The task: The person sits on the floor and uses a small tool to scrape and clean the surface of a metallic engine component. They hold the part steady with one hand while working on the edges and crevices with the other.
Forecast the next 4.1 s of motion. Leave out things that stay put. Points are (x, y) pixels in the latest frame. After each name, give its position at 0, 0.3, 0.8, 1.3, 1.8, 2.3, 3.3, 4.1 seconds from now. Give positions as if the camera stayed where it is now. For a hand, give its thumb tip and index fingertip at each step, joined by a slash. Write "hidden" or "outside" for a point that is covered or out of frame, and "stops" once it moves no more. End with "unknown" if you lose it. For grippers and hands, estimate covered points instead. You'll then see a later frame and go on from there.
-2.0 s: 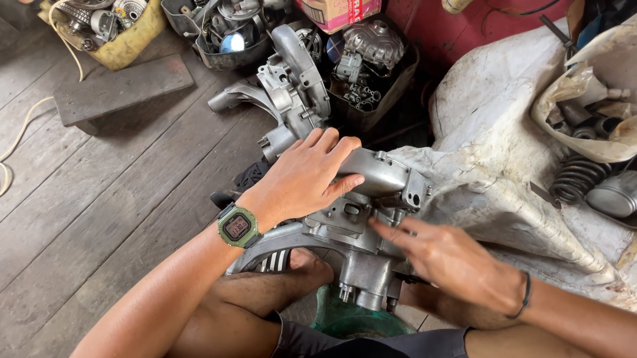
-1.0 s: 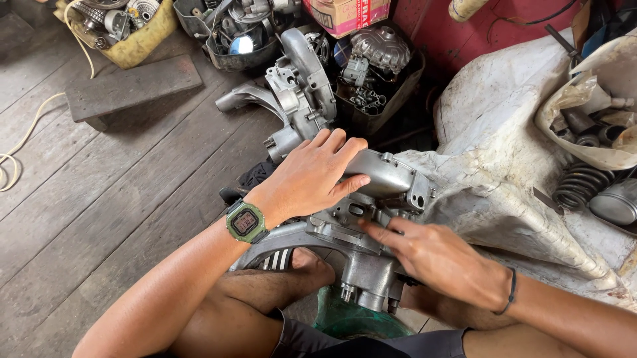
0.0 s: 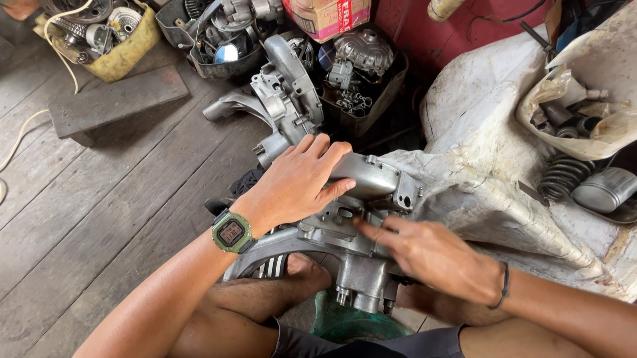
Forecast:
right hand: (401, 239)/(358, 222) (390, 251)/(356, 230) (406, 245)/(362, 225) (403, 248)/(367, 222) (404, 249)/(367, 227) (403, 263)/(368, 234) (398, 257)/(365, 227) (400, 258)/(361, 235)

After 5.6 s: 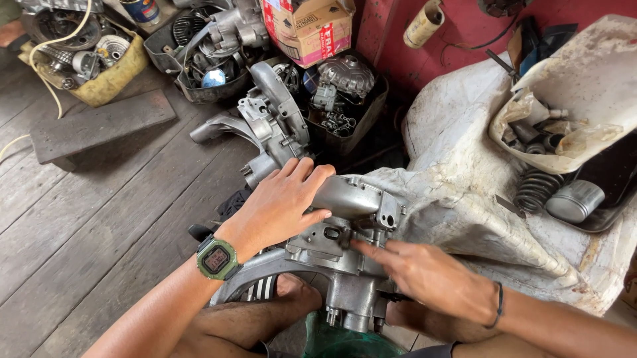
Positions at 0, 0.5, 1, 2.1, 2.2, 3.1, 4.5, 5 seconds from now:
small blue-handled brush: (348, 242) (347, 238) (346, 235) (348, 236) (348, 236) (395, 250) (366, 237) (378, 266)
left hand: (326, 215)/(329, 174) (325, 215)/(328, 174) (328, 214)/(330, 173) (329, 213)/(328, 175) (332, 210)/(328, 173) (335, 206)/(329, 174) stops
right hand: (400, 263)/(358, 240) (398, 255)/(354, 234) (391, 258)/(356, 232) (395, 269)/(350, 248) (397, 261)/(359, 235) (410, 271)/(401, 244) (365, 240)/(371, 243) (382, 282)/(392, 284)

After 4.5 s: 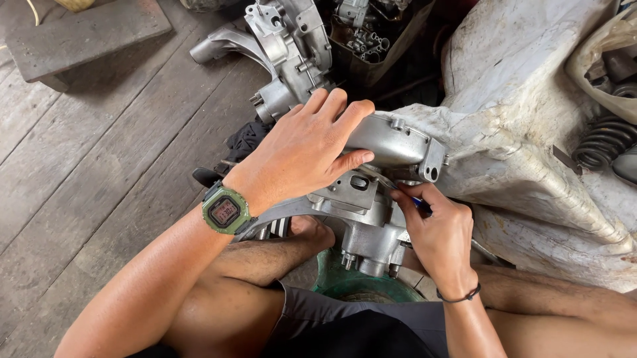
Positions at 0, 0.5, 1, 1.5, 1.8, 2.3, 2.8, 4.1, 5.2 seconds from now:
small blue-handled brush: (398, 190) (407, 221) (401, 200) (410, 210) (413, 223) (413, 209) (404, 211) (403, 237) (392, 193)
right hand: (397, 194)/(403, 196) (410, 239)/(419, 241) (406, 215)/(412, 218) (415, 220)/(417, 224) (408, 223)/(412, 226) (415, 222)/(420, 224) (407, 225)/(411, 225) (407, 249)/(406, 238) (416, 217)/(404, 209)

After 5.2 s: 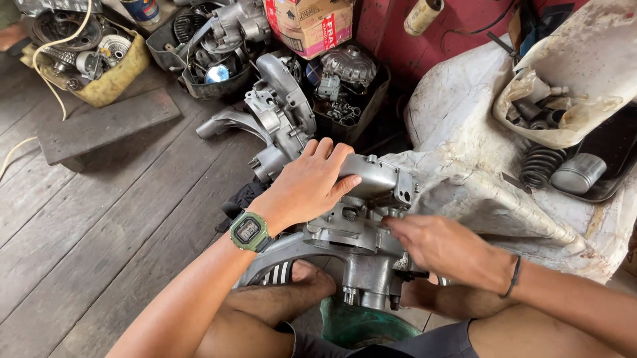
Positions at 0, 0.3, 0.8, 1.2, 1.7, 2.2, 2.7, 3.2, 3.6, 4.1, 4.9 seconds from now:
small blue-handled brush: (378, 220) (375, 211) (370, 209) (364, 217) (356, 227) (357, 224) (359, 212) (357, 204) hidden hidden hidden
left hand: (354, 177)/(348, 157) (354, 173)/(347, 151) (358, 173)/(348, 151) (353, 169)/(348, 152) (333, 164)/(329, 151) (332, 164)/(330, 154) stops
right hand: (401, 236)/(391, 233) (399, 231)/(393, 226) (390, 223)/(385, 223) (402, 239)/(374, 222) (386, 242)/(366, 229) (391, 240)/(370, 225) (383, 230)/(371, 216) (403, 223)/(377, 209) (395, 222)/(375, 208) (391, 220)/(369, 203) (408, 283)/(371, 213)

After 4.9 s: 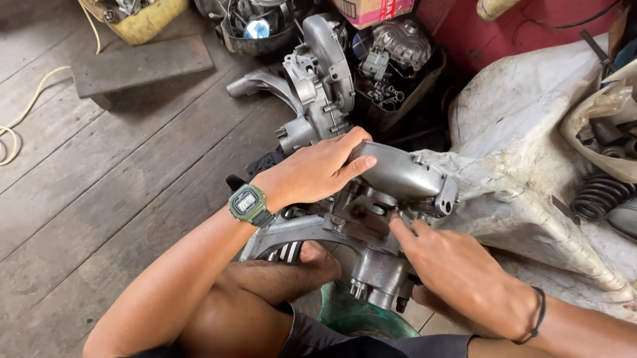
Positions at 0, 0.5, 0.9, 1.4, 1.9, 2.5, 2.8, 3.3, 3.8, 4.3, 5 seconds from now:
small blue-handled brush: hidden hidden hidden hidden (391, 201) (400, 192) (416, 170) (396, 160) (375, 156) (380, 153) (380, 151)
left hand: (373, 160)/(366, 147) (373, 161)/(368, 151) (380, 170)/(380, 146) (371, 183)/(371, 144) (357, 145)/(354, 163) (350, 135)/(323, 156) (348, 133)/(314, 150) (327, 110)/(346, 157) (328, 110)/(343, 156) (340, 118)/(361, 147) (339, 118)/(358, 137)
right hand: (422, 296)/(398, 215) (420, 236)/(391, 210) (425, 243)/(391, 214) (420, 244)/(387, 216) (447, 228)/(408, 201) (440, 220)/(410, 192) (419, 185)/(414, 164) (412, 176)/(416, 167) (383, 169)/(395, 165) (395, 171)/(395, 153) (393, 164)/(392, 152)

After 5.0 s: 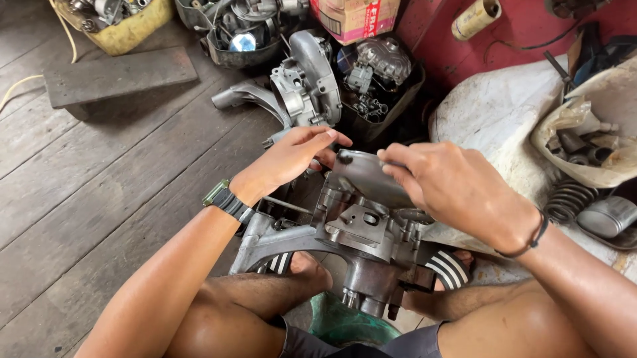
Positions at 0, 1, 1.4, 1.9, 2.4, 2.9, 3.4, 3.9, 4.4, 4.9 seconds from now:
small blue-handled brush: (375, 161) (363, 231) (368, 227) (373, 222) (369, 229) (364, 236) (365, 232) (365, 227) (366, 223) hidden
left hand: (334, 129)/(353, 148) (353, 147)/(358, 160) (388, 187)/(385, 154) (388, 194)/(380, 155) stops
right hand: (389, 173)/(386, 162) (412, 261)/(369, 229) (413, 246)/(376, 224) (415, 248)/(383, 221) (420, 250)/(380, 226) (422, 263)/(376, 235) (430, 258)/(376, 234) (422, 259)/(376, 228) (420, 257)/(378, 221) (431, 255)/(377, 226)

